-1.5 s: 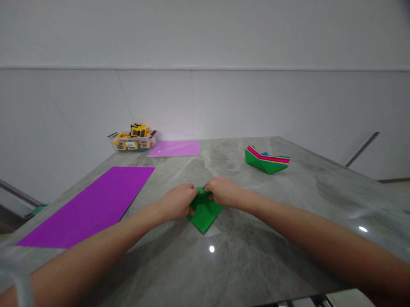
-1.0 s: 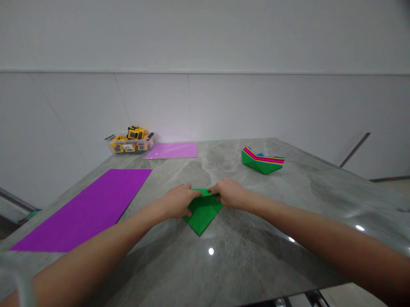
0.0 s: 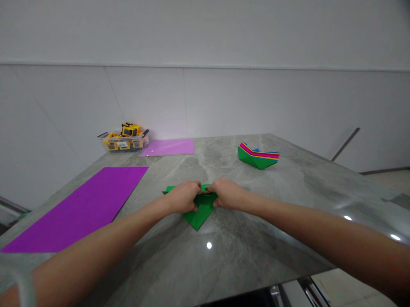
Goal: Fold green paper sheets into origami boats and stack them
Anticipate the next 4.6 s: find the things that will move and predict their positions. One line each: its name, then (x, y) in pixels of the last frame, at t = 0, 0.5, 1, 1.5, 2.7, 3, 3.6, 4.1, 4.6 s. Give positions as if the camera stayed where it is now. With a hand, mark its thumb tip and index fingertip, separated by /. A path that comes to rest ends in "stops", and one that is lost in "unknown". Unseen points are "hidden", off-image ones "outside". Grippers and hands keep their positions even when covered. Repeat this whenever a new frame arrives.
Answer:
folded green paper sheet: (197, 205) (198, 205) (199, 206) (198, 205) (192, 209) (191, 209) (191, 210) (194, 207) (194, 208)
left hand: (195, 210)/(204, 199) (207, 211)/(210, 197) (206, 210)/(210, 200) (205, 211)/(211, 199) (175, 207)/(179, 206) (175, 207)/(181, 205) (169, 217)/(177, 209) (191, 214)/(199, 202) (193, 220)/(197, 201)
right hand: (215, 205)/(208, 196) (216, 204)/(213, 194) (216, 204)/(215, 194) (216, 202)/(222, 198) (206, 208)/(192, 201) (203, 209)/(186, 201) (202, 209)/(186, 203) (204, 209)/(193, 203) (204, 219)/(191, 199)

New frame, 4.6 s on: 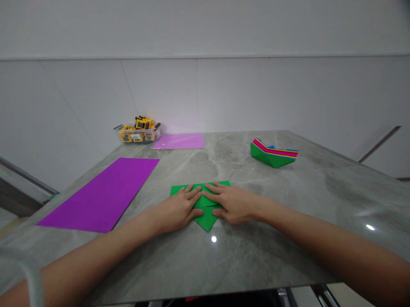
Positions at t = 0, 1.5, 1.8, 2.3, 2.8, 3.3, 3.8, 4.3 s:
folded green paper sheet: (204, 201) (207, 217) (206, 221) (206, 220) (201, 211) (202, 183) (200, 174) (200, 175)
left hand: (202, 213)/(207, 195) (200, 211)/(204, 205) (198, 207)/(200, 211) (197, 205)/(199, 210) (198, 199)/(198, 206) (181, 177)/(179, 180) (176, 171)/(171, 174) (172, 172)/(169, 177)
right hand: (214, 213)/(201, 193) (205, 216)/(206, 204) (204, 208)/(205, 207) (206, 208)/(209, 211) (206, 200)/(211, 204) (217, 174)/(220, 178) (225, 167)/(226, 172) (227, 168)/(228, 175)

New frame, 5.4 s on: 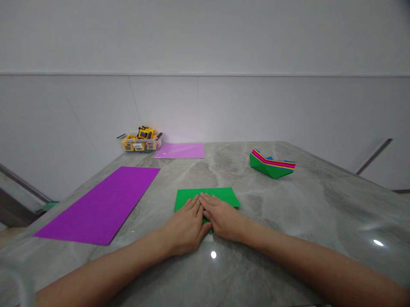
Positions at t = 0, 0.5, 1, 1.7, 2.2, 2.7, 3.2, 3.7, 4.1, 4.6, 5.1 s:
folded green paper sheet: (207, 204) (207, 204) (207, 200) (207, 199) (208, 221) (208, 228) (210, 239) (208, 243) (210, 236) (213, 241) (213, 240)
left hand: (212, 226)/(211, 202) (198, 217)/(189, 200) (191, 206)/(183, 194) (206, 209)/(208, 212) (202, 225)/(209, 212) (204, 225)/(205, 211) (208, 230)/(211, 224) (206, 241)/(211, 234) (202, 219)/(199, 201) (210, 229)/(208, 204) unknown
right hand: (206, 213)/(197, 198) (204, 212)/(197, 201) (206, 207)/(201, 196) (210, 196)/(214, 204) (211, 215)/(207, 211) (210, 222)/(205, 217) (212, 226)/(202, 213) (208, 218)/(206, 212) (207, 200)/(208, 201) (209, 217)/(206, 200) (208, 203)/(211, 199)

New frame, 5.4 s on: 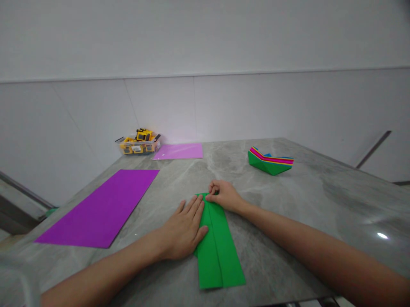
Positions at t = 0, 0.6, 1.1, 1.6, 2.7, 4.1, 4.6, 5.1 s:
folded green paper sheet: (213, 239) (213, 237) (203, 228) stops
right hand: (207, 198)/(209, 194) (206, 190)/(207, 188) (198, 198)/(199, 198) (203, 202)/(194, 188) (202, 216)/(202, 218) (205, 216)/(203, 215) (207, 225)/(205, 224) (207, 229)/(208, 228)

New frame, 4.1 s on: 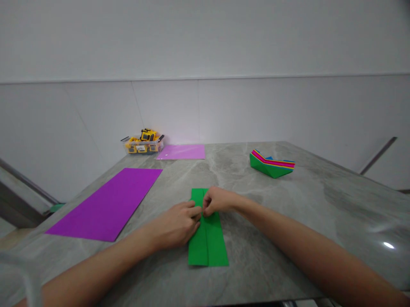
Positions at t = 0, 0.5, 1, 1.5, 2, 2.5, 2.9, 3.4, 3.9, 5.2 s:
left hand: (201, 223)/(197, 229) (202, 234)/(196, 231) (207, 247)/(199, 228) (206, 247)/(198, 231) (202, 234)/(198, 232) (201, 238)/(197, 237) (201, 242)/(213, 214) (204, 252)/(211, 214) (204, 261)/(210, 213) (204, 267)/(211, 214)
right hand: (206, 215)/(205, 215) (209, 224)/(207, 223) (208, 228)/(209, 227) (209, 229)/(212, 227) (208, 233)/(209, 234) (207, 236)/(210, 235) (206, 235)/(213, 233) (205, 239)/(210, 240) (204, 244)/(211, 244) (204, 260)/(212, 256)

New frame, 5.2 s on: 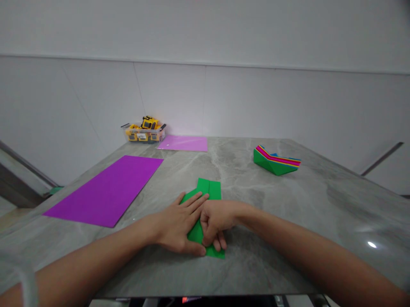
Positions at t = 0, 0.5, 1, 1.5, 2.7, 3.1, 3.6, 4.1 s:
right hand: (205, 250)/(213, 248) (204, 255)/(211, 252) (203, 256)/(212, 252) (203, 248)/(212, 245) (205, 234)/(211, 234) (205, 230)/(210, 228) (206, 223)/(212, 220) (206, 216)/(211, 215)

